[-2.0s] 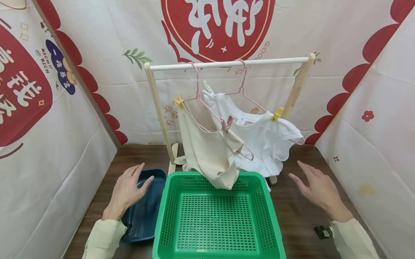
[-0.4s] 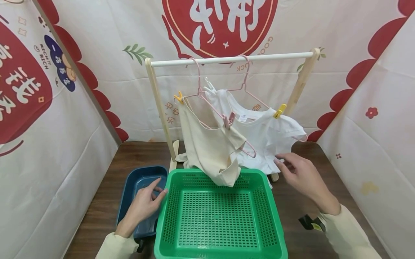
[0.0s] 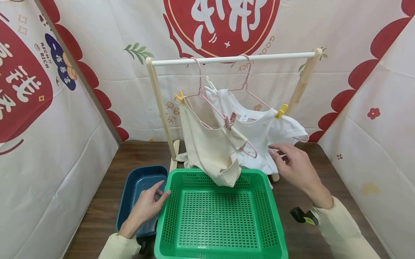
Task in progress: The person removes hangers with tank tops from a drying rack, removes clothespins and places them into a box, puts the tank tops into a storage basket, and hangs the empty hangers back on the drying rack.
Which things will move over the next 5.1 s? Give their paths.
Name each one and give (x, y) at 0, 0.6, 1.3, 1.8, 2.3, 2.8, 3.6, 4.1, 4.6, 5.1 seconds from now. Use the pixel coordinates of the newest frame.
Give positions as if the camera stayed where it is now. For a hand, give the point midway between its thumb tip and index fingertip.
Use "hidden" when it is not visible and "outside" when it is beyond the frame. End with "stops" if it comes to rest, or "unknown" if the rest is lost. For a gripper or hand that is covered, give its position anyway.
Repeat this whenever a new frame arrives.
pink hanger: (200, 94) (200, 94) (200, 94) (200, 94) (201, 94) (200, 95) (200, 93) (204, 87) (207, 83) (211, 82)
orange clothespin: (180, 96) (180, 96) (180, 96) (180, 96) (180, 97) (177, 99) (174, 100) (173, 96) (173, 91) (174, 90)
pink clothespin: (231, 120) (231, 120) (231, 120) (231, 120) (234, 119) (236, 118) (237, 115) (240, 111) (245, 109) (253, 110)
right hand: (277, 151) (271, 143) (256, 139) (248, 137) (247, 136) (249, 135) (251, 133) (255, 131) (259, 129) (268, 131)

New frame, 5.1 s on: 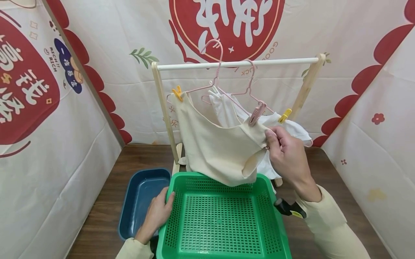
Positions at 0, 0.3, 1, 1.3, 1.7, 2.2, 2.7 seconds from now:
cream tank top: (220, 147) (224, 148) (230, 152) (231, 153) (229, 154) (227, 159) (228, 161)
pink hanger: (215, 86) (219, 86) (227, 87) (229, 88) (228, 90) (228, 89) (234, 85)
orange clothespin: (178, 94) (181, 94) (182, 97) (180, 99) (175, 102) (166, 105) (161, 102)
pink clothespin: (257, 114) (263, 114) (277, 117) (281, 118) (285, 119) (289, 120) (298, 120)
right hand: (271, 135) (278, 136) (292, 141) (295, 142) (298, 145) (304, 148) (313, 146)

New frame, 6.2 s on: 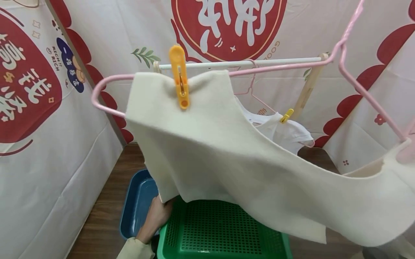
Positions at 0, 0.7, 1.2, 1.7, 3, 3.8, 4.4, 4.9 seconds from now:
cream tank top: hidden (269, 183) (255, 195) (244, 194) (230, 199) (227, 202) (225, 205) (222, 208)
pink hanger: hidden (306, 87) (272, 109) (259, 116) (236, 133) (228, 144) (223, 149) (218, 157)
orange clothespin: hidden (201, 103) (186, 128) (181, 133) (175, 149) (179, 158) (178, 163) (176, 169)
pink clothespin: hidden (385, 142) (345, 150) (325, 151) (288, 159) (270, 164) (262, 169) (257, 173)
left hand: (178, 198) (182, 189) stops

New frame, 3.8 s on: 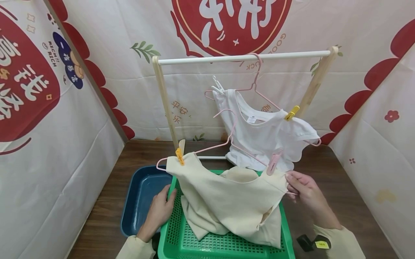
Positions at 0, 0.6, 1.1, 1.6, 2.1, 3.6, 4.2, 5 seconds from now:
cream tank top: (229, 201) (227, 204) (224, 208) stops
pink hanger: (230, 142) (225, 147) (220, 155) stops
orange clothespin: (180, 156) (179, 161) (177, 168) stops
pink clothespin: (274, 163) (265, 168) (259, 172) stops
left hand: (183, 188) (183, 187) (183, 189) (183, 190) (183, 191) (176, 168) (180, 161) (185, 166)
right hand: (293, 181) (283, 185) (278, 188) stops

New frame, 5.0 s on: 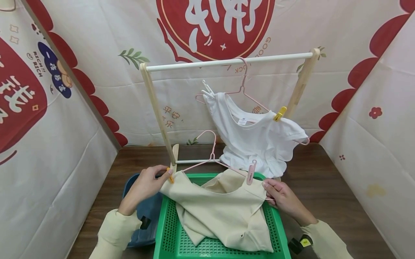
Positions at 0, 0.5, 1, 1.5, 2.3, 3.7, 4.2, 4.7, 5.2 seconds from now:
orange clothespin: (170, 175) (171, 175) (171, 176) (171, 178) (170, 179) (155, 173) (148, 174) (139, 179) (139, 184)
left hand: (178, 171) (178, 173) (179, 176) (180, 178) (176, 174) (160, 170) (151, 172) (145, 176) (144, 180)

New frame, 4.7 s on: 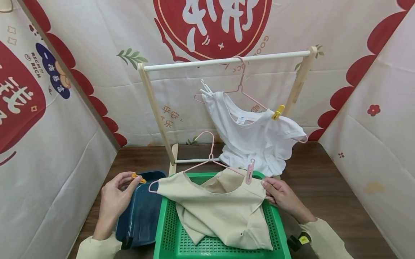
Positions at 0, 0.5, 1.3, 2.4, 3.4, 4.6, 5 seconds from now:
orange clothespin: (139, 178) (138, 184) (140, 189) (142, 198) (151, 204) hidden hidden
left hand: (144, 175) (143, 179) (148, 186) (152, 199) (149, 202) (176, 190) (192, 188)

